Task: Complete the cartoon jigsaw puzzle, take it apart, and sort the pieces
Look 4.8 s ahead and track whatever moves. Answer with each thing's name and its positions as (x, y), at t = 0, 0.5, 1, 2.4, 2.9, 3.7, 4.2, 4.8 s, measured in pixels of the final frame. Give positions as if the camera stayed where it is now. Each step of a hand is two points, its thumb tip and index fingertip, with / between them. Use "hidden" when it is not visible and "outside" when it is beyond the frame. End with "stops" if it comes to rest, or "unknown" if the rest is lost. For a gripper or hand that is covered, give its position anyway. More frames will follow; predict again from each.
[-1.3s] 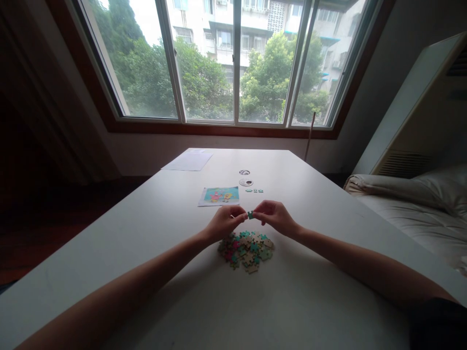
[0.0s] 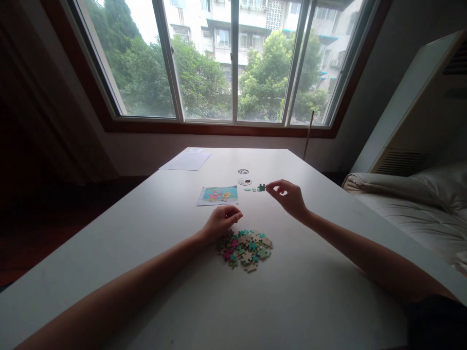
left hand: (242, 215)/(241, 219) (241, 215)/(241, 219) (239, 214)/(239, 218) (247, 188)/(249, 189) (240, 187)/(244, 187) (242, 188)/(247, 187) (244, 221)/(251, 224) (247, 226)/(255, 229)
right hand: (269, 189)/(268, 189) (270, 188)/(268, 187) (270, 185)/(271, 185) (257, 187)/(254, 187) (263, 184)/(261, 184) (259, 186)/(257, 186) (262, 233)/(257, 228) (265, 236)/(259, 231)

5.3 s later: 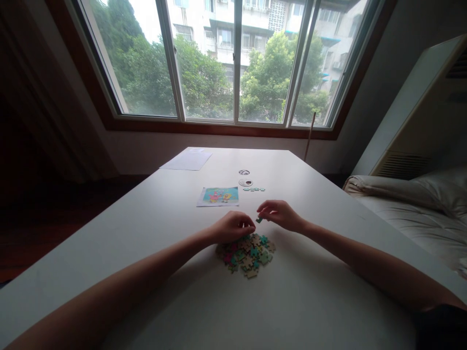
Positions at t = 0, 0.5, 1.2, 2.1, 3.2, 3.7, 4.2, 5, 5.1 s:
dark green jigsaw edge piece: (259, 219) (253, 215) (261, 198) (269, 185) (269, 189) stops
teal jigsaw piece: hidden hidden hidden hidden hidden hidden (261, 233) (253, 211) (253, 211)
left hand: (254, 230)/(256, 231) (250, 217)/(250, 221) (252, 217)/(251, 221) (250, 217)/(249, 220) (250, 216)/(249, 219) (248, 224)/(248, 227) (251, 230)/(251, 233) (251, 213)/(249, 217) (251, 215)/(250, 218)
right hand: (261, 216)/(258, 213) (260, 216)/(258, 212) (269, 200)/(268, 200) (276, 187)/(274, 186) (272, 189)/(273, 189) (267, 226)/(262, 222) (267, 237)/(265, 233) (261, 214)/(259, 212) (262, 214)/(259, 214)

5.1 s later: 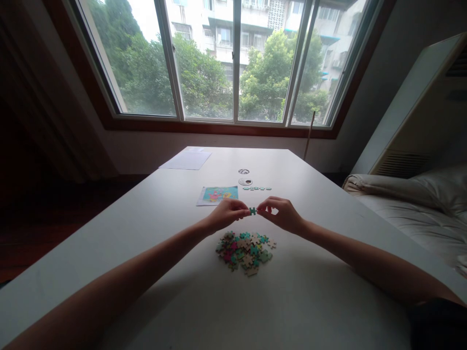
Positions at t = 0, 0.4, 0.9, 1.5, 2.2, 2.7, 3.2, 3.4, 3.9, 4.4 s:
teal jigsaw piece: (252, 210) (254, 212) (263, 196) (250, 205) (244, 212) (247, 212) (249, 208) stops
left hand: (250, 214)/(249, 217) (252, 215)/(251, 219) (235, 218)/(234, 221) (230, 221)/(230, 224) (229, 221)/(229, 224) (231, 221)/(231, 224) (232, 220)/(232, 224) (231, 221)/(230, 225) (233, 222)/(233, 226) (237, 229)/(239, 233)
right hand: (261, 213)/(259, 212) (262, 214)/(260, 213) (272, 199)/(269, 198) (257, 205)/(256, 205) (251, 212)/(251, 213) (249, 213)/(246, 211) (251, 209)/(248, 208) (252, 207)/(250, 205) (278, 251)/(275, 241) (277, 250)/(273, 244)

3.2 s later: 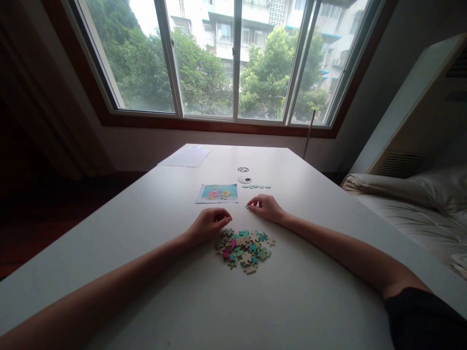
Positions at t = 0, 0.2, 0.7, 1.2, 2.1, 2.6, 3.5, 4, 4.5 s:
gray-green jigsaw piece: hidden (270, 243) (270, 243) (271, 244) (253, 232) (251, 224) (266, 198) (257, 204) (256, 208)
left hand: (231, 219)/(230, 222) (230, 219)/(229, 223) (232, 220)/(232, 224) (237, 228)/(238, 232) (250, 236)/(249, 241) (247, 230)/(246, 233) (235, 223)/(232, 228) stops
right hand: (250, 207)/(248, 206) (252, 205)/(249, 203) (277, 250)/(274, 240) (277, 249)/(272, 243) (258, 227)/(253, 222) (261, 227)/(259, 225) (276, 200)/(273, 199) (263, 204)/(263, 204) (261, 208)/(261, 209)

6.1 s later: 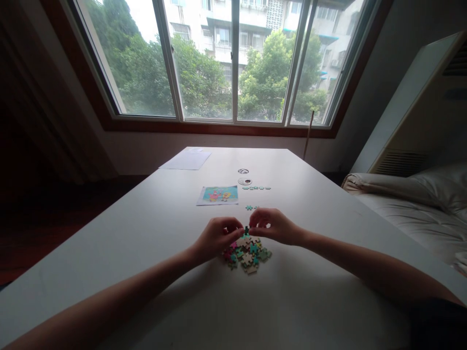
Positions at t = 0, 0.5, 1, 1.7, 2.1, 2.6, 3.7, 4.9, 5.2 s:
green jigsaw piece: (247, 230) (245, 223) (259, 195) (260, 193) (263, 203) (265, 209) stops
pale green jigsaw edge piece: hidden hidden hidden hidden (265, 254) (265, 254) (265, 254) (251, 229) (250, 226)
left hand: (244, 231)/(243, 235) (243, 224)/(242, 229) (235, 221)/(234, 225) (235, 222)/(233, 226) (234, 221)/(232, 225) (235, 221)/(233, 226) (236, 221)/(234, 225) (248, 232)/(247, 237) (248, 229)/(247, 234)
right hand: (250, 234)/(252, 227) (253, 226)/(251, 224) (269, 198)/(266, 198) (269, 197)/(267, 197) (269, 204)/(269, 204) (270, 209)/(270, 209) (265, 231)/(264, 226) (257, 228)/(255, 224) (258, 228)/(256, 227)

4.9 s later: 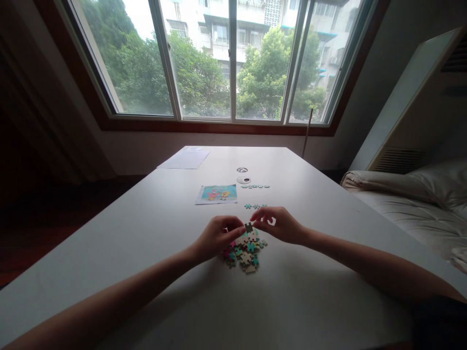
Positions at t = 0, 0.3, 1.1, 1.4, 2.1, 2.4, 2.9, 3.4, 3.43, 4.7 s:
pale green jigsaw edge piece: (249, 227) (248, 225) (258, 203) (259, 202) (273, 187) stops
green knobbed jigsaw piece: hidden hidden (261, 243) (261, 243) (261, 243) (261, 243) (261, 243) (261, 243) (261, 243) (247, 226)
left hand: (246, 230)/(245, 235) (246, 227)/(245, 232) (236, 221)/(233, 227) (236, 222)/(232, 228) (233, 220)/(230, 226) (233, 219)/(230, 226) (231, 219)/(228, 226) (234, 220)/(231, 227) (234, 220)/(231, 227) (247, 226)/(246, 231)
right hand: (255, 226)/(253, 223) (256, 227)/(254, 225) (268, 203)/(266, 204) (268, 204)/(266, 204) (277, 188)/(278, 188) (275, 187)/(276, 186) (276, 185)/(276, 185) (265, 245)/(259, 238) (265, 245)/(260, 239) (252, 233)/(250, 218)

